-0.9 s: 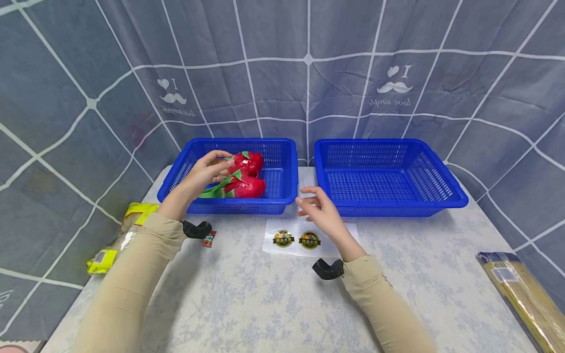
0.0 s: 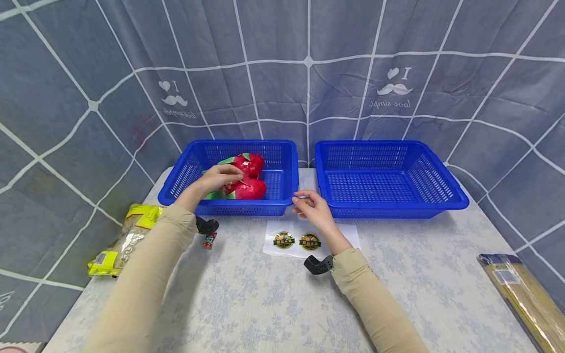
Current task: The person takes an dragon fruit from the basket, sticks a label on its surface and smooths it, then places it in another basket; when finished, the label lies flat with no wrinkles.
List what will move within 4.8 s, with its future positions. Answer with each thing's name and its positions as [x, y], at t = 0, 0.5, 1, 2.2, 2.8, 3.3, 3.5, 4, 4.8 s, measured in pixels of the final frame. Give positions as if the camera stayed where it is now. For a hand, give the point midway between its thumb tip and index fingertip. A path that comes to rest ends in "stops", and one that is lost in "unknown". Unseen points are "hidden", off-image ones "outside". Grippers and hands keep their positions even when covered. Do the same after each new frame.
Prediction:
pinkish-red dragon fruit: [246, 189] [247, 189] [244, 186] [297, 257] [301, 271] [306, 272] [305, 275] [300, 281] [296, 278]
left hand: [239, 176] [239, 178] [233, 174] [290, 233] [296, 254] [303, 273] [303, 269] [295, 259] [268, 238]
right hand: [291, 197] [290, 198] [289, 198] [309, 246] [313, 262] [319, 268] [320, 268] [320, 265] [316, 234]

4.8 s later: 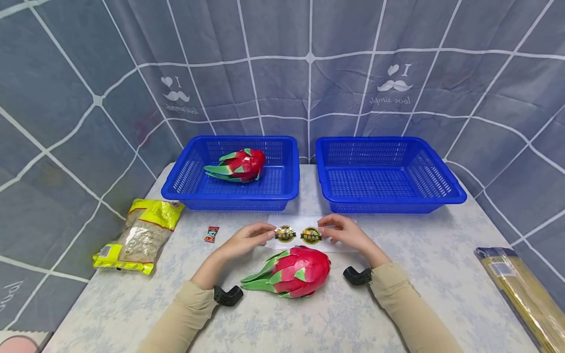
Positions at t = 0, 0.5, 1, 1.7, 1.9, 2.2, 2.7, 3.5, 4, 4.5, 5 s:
pinkish-red dragon fruit: [298, 272] [298, 272] [298, 272] [295, 256] [295, 257] [295, 253] [295, 256] [293, 267] [295, 261] stops
round gold and black label: [311, 235] [310, 236] [318, 227] [311, 250] [311, 251] [315, 242] [315, 249] [304, 272] [306, 260] stops
left hand: [271, 232] [271, 235] [285, 242] [292, 255] [293, 255] [296, 254] [290, 253] [292, 270] [294, 255] [300, 260] [296, 256]
right hand: [317, 229] [313, 234] [321, 223] [311, 238] [309, 240] [312, 247] [310, 253] [302, 269] [303, 256] stops

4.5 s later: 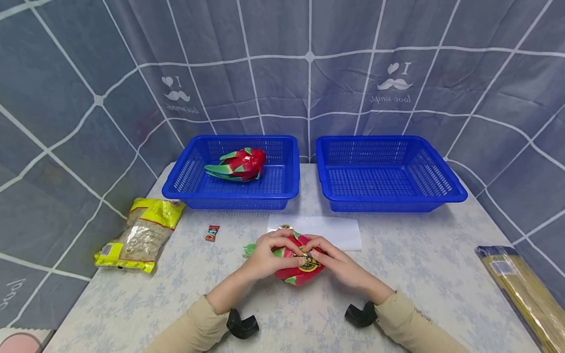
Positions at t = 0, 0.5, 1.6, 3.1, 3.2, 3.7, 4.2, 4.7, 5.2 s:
right hand: [305, 254] [303, 252] [297, 264] [302, 254] [301, 255] [304, 249] [307, 259] [301, 262] [307, 265]

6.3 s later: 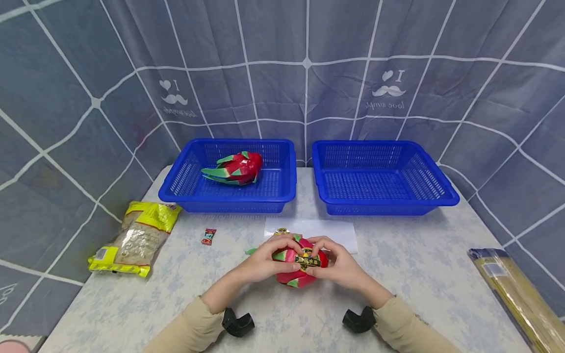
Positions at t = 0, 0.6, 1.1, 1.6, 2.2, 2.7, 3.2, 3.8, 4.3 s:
pinkish-red dragon fruit: [296, 262] [365, 177] [360, 178] [346, 186] [352, 188] stops
round gold and black label: [307, 260] [389, 179] [368, 177] [352, 192] stops
left hand: [297, 259] [297, 193] [327, 200] [320, 196] [260, 119] [246, 137] [242, 152] stops
right hand: [309, 265] [388, 186] [367, 178] [355, 188] [305, 180] [290, 192] [287, 196] stops

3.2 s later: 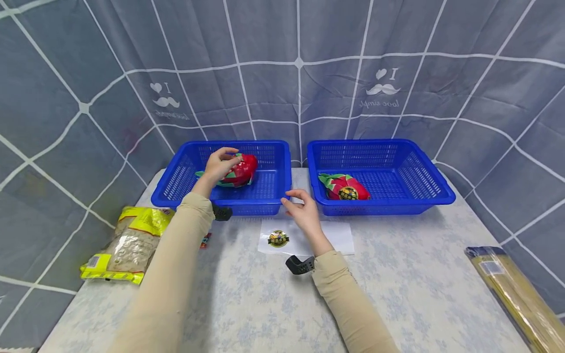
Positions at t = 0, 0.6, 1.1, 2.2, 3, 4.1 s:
deep red dragon fruit: [237, 171] [237, 171] [237, 170] [266, 166] [311, 267] [307, 277]
left hand: [236, 154] [238, 156] [237, 155] [260, 143] [314, 263] [289, 274]
right hand: [282, 197] [281, 198] [280, 198] [302, 174] [326, 262] [333, 272]

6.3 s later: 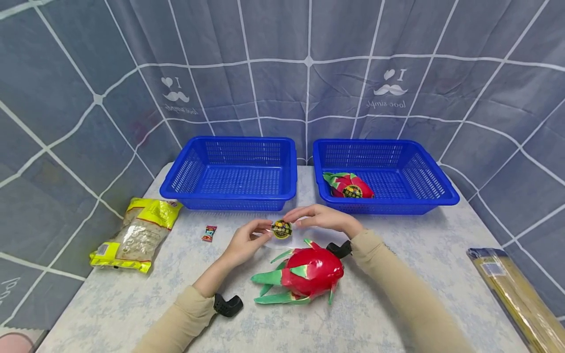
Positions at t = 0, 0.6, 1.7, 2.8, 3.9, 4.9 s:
round gold and black label: [282, 229] [302, 238] [322, 269] [312, 266] stops
left hand: [270, 229] [285, 240] [307, 266] [302, 261] [306, 271] [303, 270]
right hand: [288, 225] [308, 236] [326, 264] [314, 262] [311, 271] [311, 270]

